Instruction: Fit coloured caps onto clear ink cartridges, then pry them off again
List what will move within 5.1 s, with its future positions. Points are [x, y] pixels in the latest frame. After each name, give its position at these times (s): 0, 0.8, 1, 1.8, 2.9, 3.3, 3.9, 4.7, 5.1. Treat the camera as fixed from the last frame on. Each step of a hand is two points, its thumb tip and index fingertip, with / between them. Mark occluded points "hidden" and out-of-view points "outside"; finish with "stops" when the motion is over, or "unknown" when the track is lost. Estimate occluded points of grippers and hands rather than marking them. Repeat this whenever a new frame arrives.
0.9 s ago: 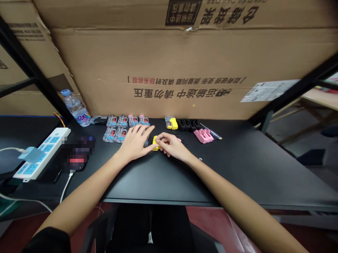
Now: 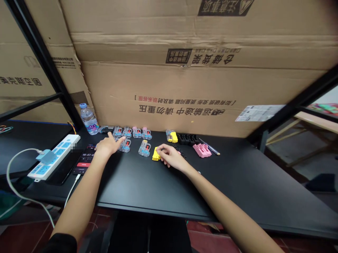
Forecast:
yellow plastic cap: [156, 155] [156, 153] [157, 153] [159, 146] [162, 150] [159, 151] stops
clear cartridge with yellow tip: [145, 148] [145, 150] [143, 151] [146, 149] [150, 145] [150, 146] [148, 144] [151, 143] [151, 144]
left hand: [124, 136]/[109, 135] [145, 153]/[148, 147] [148, 158]/[147, 146] [148, 158]/[152, 146] [153, 154]/[149, 145] [153, 155]/[150, 145] [153, 152]/[148, 145] [153, 150]/[150, 148] [152, 150]/[151, 148]
right hand: [154, 151]/[157, 152] [162, 153]/[154, 148] [162, 155]/[154, 148] [160, 146]/[157, 145] [159, 144]/[160, 149] [157, 146]/[157, 149] [155, 153]/[158, 149] [155, 150]/[157, 152] [154, 150]/[157, 152]

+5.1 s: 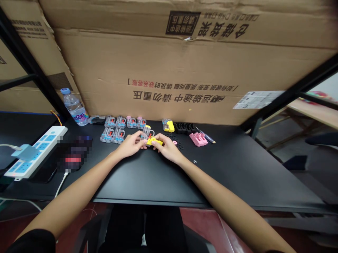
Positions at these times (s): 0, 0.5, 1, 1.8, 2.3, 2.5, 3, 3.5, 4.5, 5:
yellow plastic cap: [154, 141] [154, 141] [155, 139] [155, 137] [157, 129] [153, 135] [155, 131] [156, 129] [154, 131] [159, 129]
clear cartridge with yellow tip: [147, 134] [148, 134] [147, 133] [150, 131] [148, 127] [148, 131] [147, 129] [148, 126] stops
left hand: [149, 141]/[146, 139] [148, 141]/[147, 138] [147, 139]/[146, 136] [146, 137]/[146, 136] [143, 132]/[143, 130] [149, 141]/[148, 140] [148, 138]/[146, 141] [147, 136]/[145, 140] [147, 137]/[145, 142] [142, 131]/[141, 137]
right hand: [151, 141]/[154, 143] [151, 143]/[150, 137] [152, 140]/[153, 132] [160, 131]/[155, 133] [160, 130]/[158, 129] [152, 138]/[149, 140] [155, 134]/[155, 138] [157, 133]/[156, 139] [155, 135]/[156, 143] [162, 130]/[162, 140]

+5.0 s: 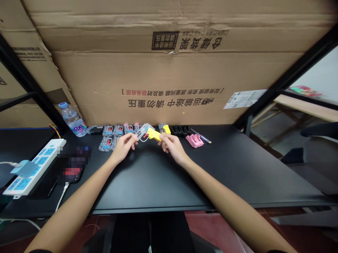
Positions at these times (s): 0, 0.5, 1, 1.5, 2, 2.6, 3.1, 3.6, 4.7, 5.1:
yellow plastic cap: [154, 134] [148, 142] [147, 143] [155, 137] [157, 130] stops
clear cartridge with yellow tip: [143, 132] [144, 139] [142, 141] [151, 136] [152, 129] stops
clear cartridge with pink tip: [137, 127] [137, 127] [137, 127] [137, 127] [137, 127] [140, 132] [147, 148] [146, 148] [146, 145] [142, 148]
left hand: [139, 137]/[138, 143] [144, 144]/[141, 153] [144, 147]/[138, 156] [142, 149]/[140, 154] [142, 150]/[141, 154] [143, 145]/[144, 143] [147, 155]/[151, 149] [147, 156]/[147, 141] [145, 147]/[148, 139] [140, 145]/[141, 141]
right hand: [158, 135]/[159, 145] [149, 145]/[152, 154] [148, 152]/[144, 148] [155, 145]/[152, 146] [155, 141]/[154, 132] [155, 143]/[151, 141] [170, 131]/[166, 131] [158, 144]/[154, 141] [152, 144]/[150, 136] [189, 134]/[193, 136]

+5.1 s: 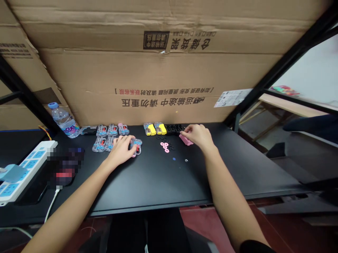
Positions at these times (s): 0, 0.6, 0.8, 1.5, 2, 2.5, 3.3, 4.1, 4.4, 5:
pink plastic cap: [185, 139] [163, 140] [146, 147] [143, 152] [143, 152] [143, 152] [143, 153] [145, 154] stops
left hand: [135, 145]/[135, 140] [139, 145]/[140, 137] [148, 158]/[146, 141] [146, 161]/[145, 147] [146, 161]/[144, 147] [146, 162]/[145, 147] [146, 162]/[144, 147] [146, 163]/[146, 149] [147, 164]/[146, 149] [148, 167]/[149, 146]
right hand: [182, 132]/[185, 134] [162, 134]/[164, 138] [146, 141]/[147, 145] [161, 143]/[162, 147] [150, 144]/[150, 147] [144, 148]/[148, 148] [143, 149]/[146, 146] [166, 137]/[167, 138] [163, 150]/[165, 149] [157, 149]/[159, 149]

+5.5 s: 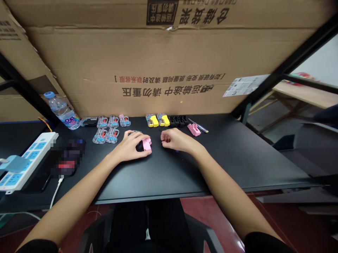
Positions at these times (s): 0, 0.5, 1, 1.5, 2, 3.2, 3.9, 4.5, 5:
clear cartridge with pink tip: hidden [136, 141] [136, 141] [136, 141] [136, 141] hidden [135, 138] [136, 136] [138, 131]
pink plastic cap: [147, 145] [146, 138] [144, 138] [144, 141] [144, 141] [148, 144] [152, 142] [151, 142] [154, 134]
left hand: [150, 151]/[150, 140] [149, 141]/[149, 133] [144, 134]/[147, 131] [146, 149]/[145, 135] [147, 150]/[146, 137] [148, 153]/[152, 136] [135, 135]/[136, 128] [139, 140]/[140, 128] [142, 132]/[140, 123]
right hand: [164, 144]/[163, 144] [154, 137]/[151, 135] [147, 141]/[148, 142] [148, 143]/[148, 141] [147, 143]/[147, 142] [147, 138]/[149, 131] [153, 136]/[151, 133] [150, 149]/[148, 138] [150, 137]/[154, 135]

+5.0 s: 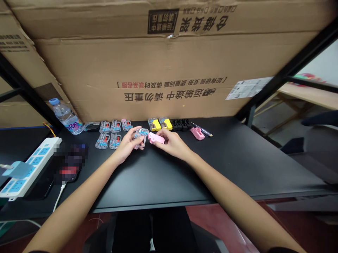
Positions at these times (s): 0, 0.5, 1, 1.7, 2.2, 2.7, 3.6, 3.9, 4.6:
clear cartridge with pink tip: [140, 136] [140, 137] [141, 137] [140, 138] [142, 140] [142, 139] [142, 139] [142, 139] [146, 130]
left hand: [145, 136]/[142, 127] [146, 137]/[142, 129] [147, 138]/[142, 131] [146, 137]/[143, 132] [145, 139]/[143, 131] [146, 140]/[143, 132] [146, 140]/[143, 130] [147, 141]/[143, 131] [148, 140]/[147, 135]
right hand: [152, 142]/[157, 139] [152, 143]/[157, 141] [153, 143]/[157, 140] [151, 142]/[154, 138] [152, 142]/[149, 136] [151, 144]/[147, 135] [151, 144]/[147, 134] [151, 144]/[146, 134] [156, 132]/[154, 141]

